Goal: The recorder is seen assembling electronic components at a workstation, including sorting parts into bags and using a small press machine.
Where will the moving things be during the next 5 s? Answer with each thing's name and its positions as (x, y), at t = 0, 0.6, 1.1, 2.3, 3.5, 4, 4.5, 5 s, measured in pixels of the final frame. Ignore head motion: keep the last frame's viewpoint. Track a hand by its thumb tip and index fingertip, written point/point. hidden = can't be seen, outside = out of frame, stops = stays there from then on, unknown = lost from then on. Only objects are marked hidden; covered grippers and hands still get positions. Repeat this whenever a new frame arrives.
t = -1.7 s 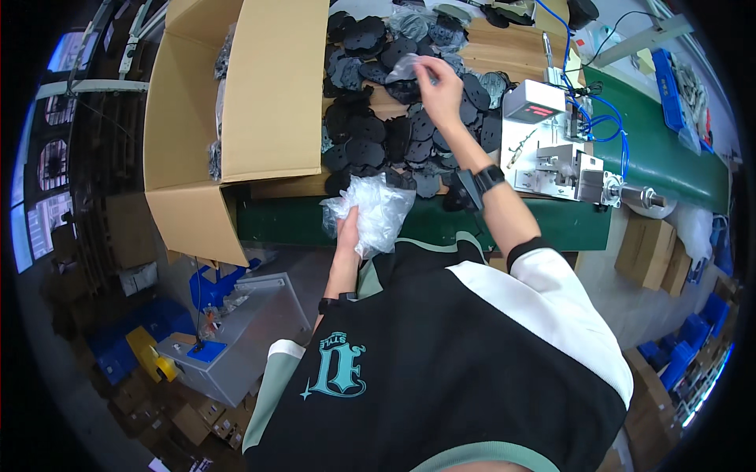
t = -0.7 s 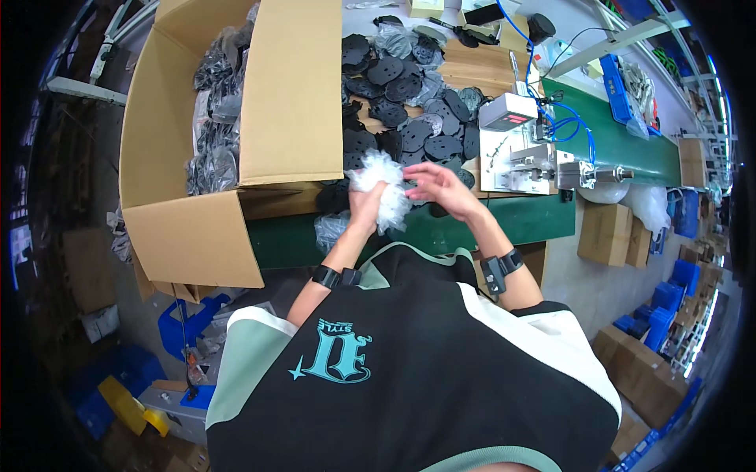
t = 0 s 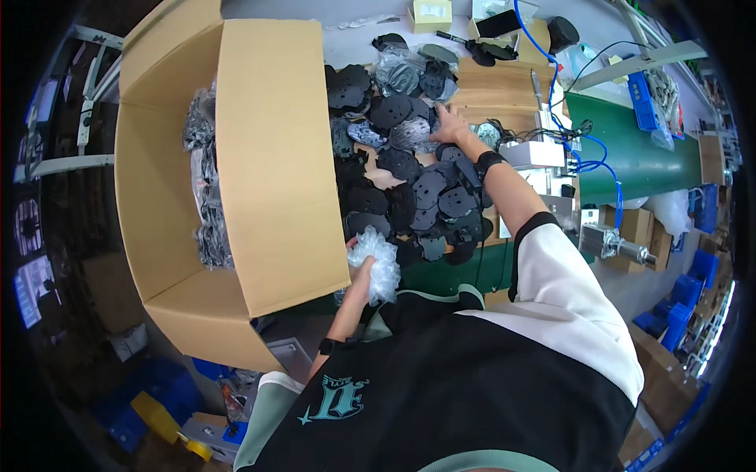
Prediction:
bundle of crumpled clear plastic bags: (376, 264) (380, 247) (388, 232) (381, 224) (384, 237) (401, 218) (387, 236) (396, 235)
small clear plastic bag: (410, 135) (418, 133) (393, 169) hidden hidden hidden hidden hidden
small clear plastic bag: (486, 135) (486, 135) (486, 135) (486, 135) (452, 119) (396, 187) hidden hidden
left hand: (375, 257)/(360, 236) (373, 239)/(364, 223) (372, 227)/(380, 217) (367, 216)/(369, 203) (383, 234)/(368, 204) (401, 216)/(393, 192) (381, 238)/(369, 221) (392, 242)/(384, 223)
right hand: (431, 138)/(443, 101) (423, 132)/(425, 128) (408, 189)/(405, 182) (415, 201)/(413, 176) (461, 119)/(464, 117) (414, 166)/(410, 164) (446, 102)/(438, 91) (392, 66)/(394, 42)

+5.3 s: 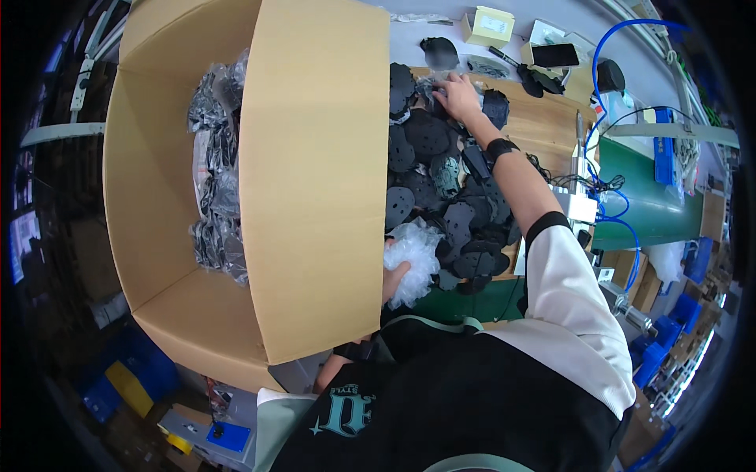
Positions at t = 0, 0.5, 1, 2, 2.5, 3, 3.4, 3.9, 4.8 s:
bundle of crumpled clear plastic bags: (412, 258) (416, 258) (414, 260) (415, 262) (416, 264) (413, 270) (411, 271) (400, 286) (390, 313)
small clear plastic bag: (446, 87) (489, 112) (492, 129) (487, 155) (503, 159) (510, 92) (507, 116) (480, 162) hidden
small clear plastic bag: (487, 66) (487, 66) (487, 66) (487, 66) (487, 66) (487, 66) (477, 68) (494, 141) hidden
left hand: (403, 264)/(393, 244) (408, 262)/(396, 244) (407, 267)/(395, 243) (412, 267)/(402, 244) (415, 267)/(409, 247) (411, 274)/(408, 256) (410, 276)/(405, 254) (392, 285)/(393, 265) (393, 305)/(387, 292)
right hand: (435, 98)/(434, 83) (512, 94)/(508, 104) (479, 94)/(481, 85) (473, 115)/(478, 109) (476, 127)/(469, 123) (497, 67)/(495, 48) (485, 80)/(486, 67) (507, 124)/(495, 123) (422, 309)/(412, 302)

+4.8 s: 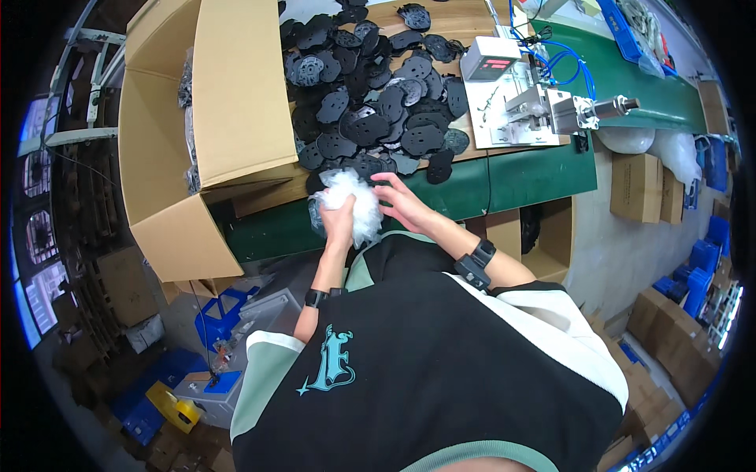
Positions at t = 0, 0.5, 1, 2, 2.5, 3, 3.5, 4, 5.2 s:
bundle of crumpled clear plastic bags: (352, 205) (347, 219) (363, 214) (407, 189) (414, 154) (398, 152) (387, 92) (359, 42) (338, 212)
pile of black plastic plates: (372, 100) (370, 98) (368, 92) (362, 78) (362, 78) (362, 78) (362, 78) (373, 91) (369, 91)
left hand: (353, 195)/(345, 185) (343, 209)/(337, 201) (362, 205)/(358, 197) (411, 176)/(411, 175) (416, 143)/(413, 136) (395, 146)/(385, 111) (386, 84)/(380, 77) (366, 40)/(353, 26) (339, 210)/(330, 200)
right hand: (376, 187)/(367, 186) (391, 163)/(382, 139) (441, 98)/(449, 76) (457, 104)/(458, 91) (458, 97)/(458, 95) (441, 90)/(438, 91) (439, 82)/(437, 70) (419, 113)/(415, 102) (384, 96)/(380, 64)

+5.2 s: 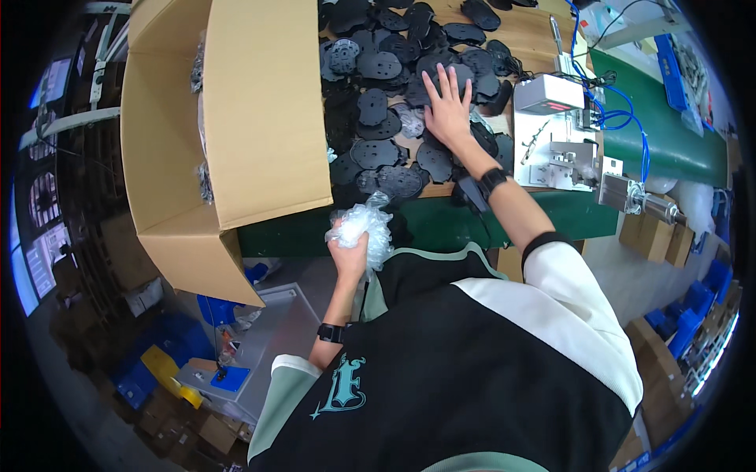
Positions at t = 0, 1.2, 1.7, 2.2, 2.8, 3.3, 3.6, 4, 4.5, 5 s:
bundle of crumpled clear plastic bags: (363, 234) (360, 248) (373, 231) (370, 269) (481, 283) (479, 323) (451, 312) (446, 338) (428, 375) (416, 399)
pile of black plastic plates: (408, 100) (427, 107) stops
left hand: (364, 232)/(355, 220) (347, 248)/(346, 236) (368, 223)/(369, 211) (407, 232)/(415, 221) (482, 266)/(493, 260) (472, 312)/(478, 309) (455, 310)/(448, 308) (443, 336)/(449, 334) (442, 388)/(435, 379) (424, 405)/(430, 404)
right hand: (424, 109)/(425, 74) (383, 226)/(360, 213) unknown

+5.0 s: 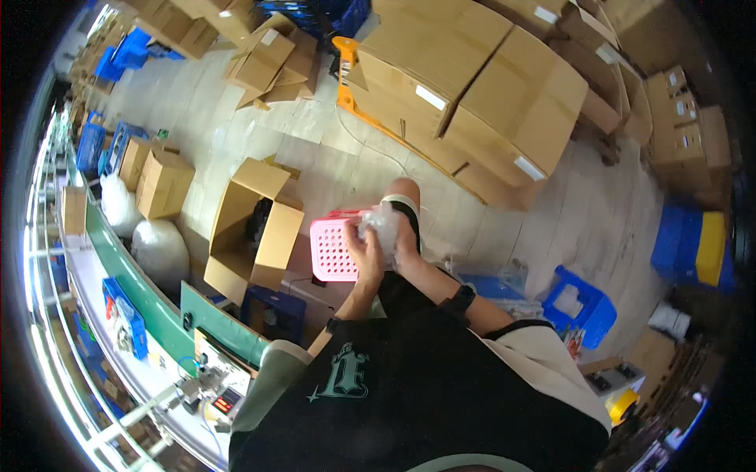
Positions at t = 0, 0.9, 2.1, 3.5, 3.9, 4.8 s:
bundle of crumpled clear plastic bags: (380, 229) (311, 108) (163, 92) (111, 138) (110, 159) (110, 158)
large translucent plastic sack: (118, 204) (118, 204) (118, 204) (118, 204) (118, 204) (97, 188)
left hand: (366, 227)/(361, 216) (299, 98)/(298, 94) (152, 92)/(152, 90) (111, 136)/(110, 140) (107, 165)/(108, 166) (108, 160)/(109, 168)
right hand: (396, 211)/(376, 210) (320, 101)/(310, 104) (167, 98)/(160, 106) (111, 136)/(108, 140) (107, 156)/(112, 160) (83, 193)/(82, 193)

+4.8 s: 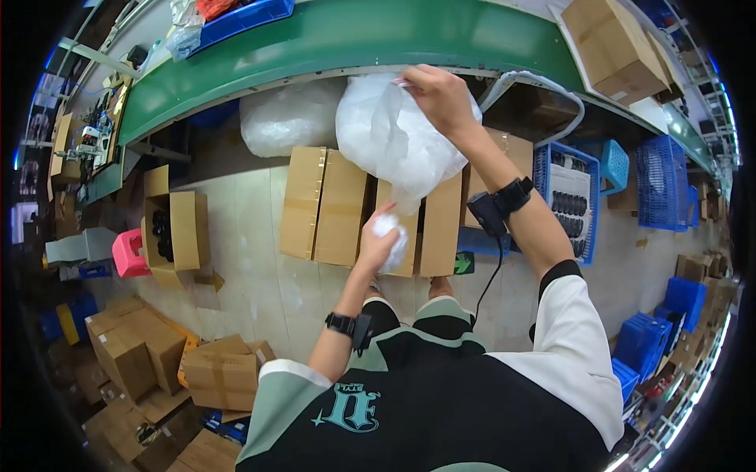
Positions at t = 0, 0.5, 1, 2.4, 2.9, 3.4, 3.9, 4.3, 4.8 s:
bundle of crumpled clear plastic bags: (390, 238) (368, 200) (361, 221) (416, 123) hidden hidden hidden hidden hidden
large translucent plastic sack: (402, 132) (392, 132) (391, 131) (405, 119) (434, 106) (449, 118) (432, 141) (413, 138) (409, 145)
left hand: (395, 231)/(393, 207) (374, 190)/(367, 165) (366, 209)/(363, 177) (421, 135)/(410, 128) (430, 122)/(416, 118) (434, 121)/(422, 114) (404, 187)/(408, 160) (382, 189)/(377, 177) (403, 201)/(400, 189)
right hand: (402, 85)/(408, 82) (432, 113)/(461, 99) (383, 147)/(387, 130) (474, 72)/(465, 113) (536, 80)/(505, 119) (547, 103)/(520, 132) (546, 117)/(511, 120) (375, 180)/(377, 168) (437, 178)/(414, 186)

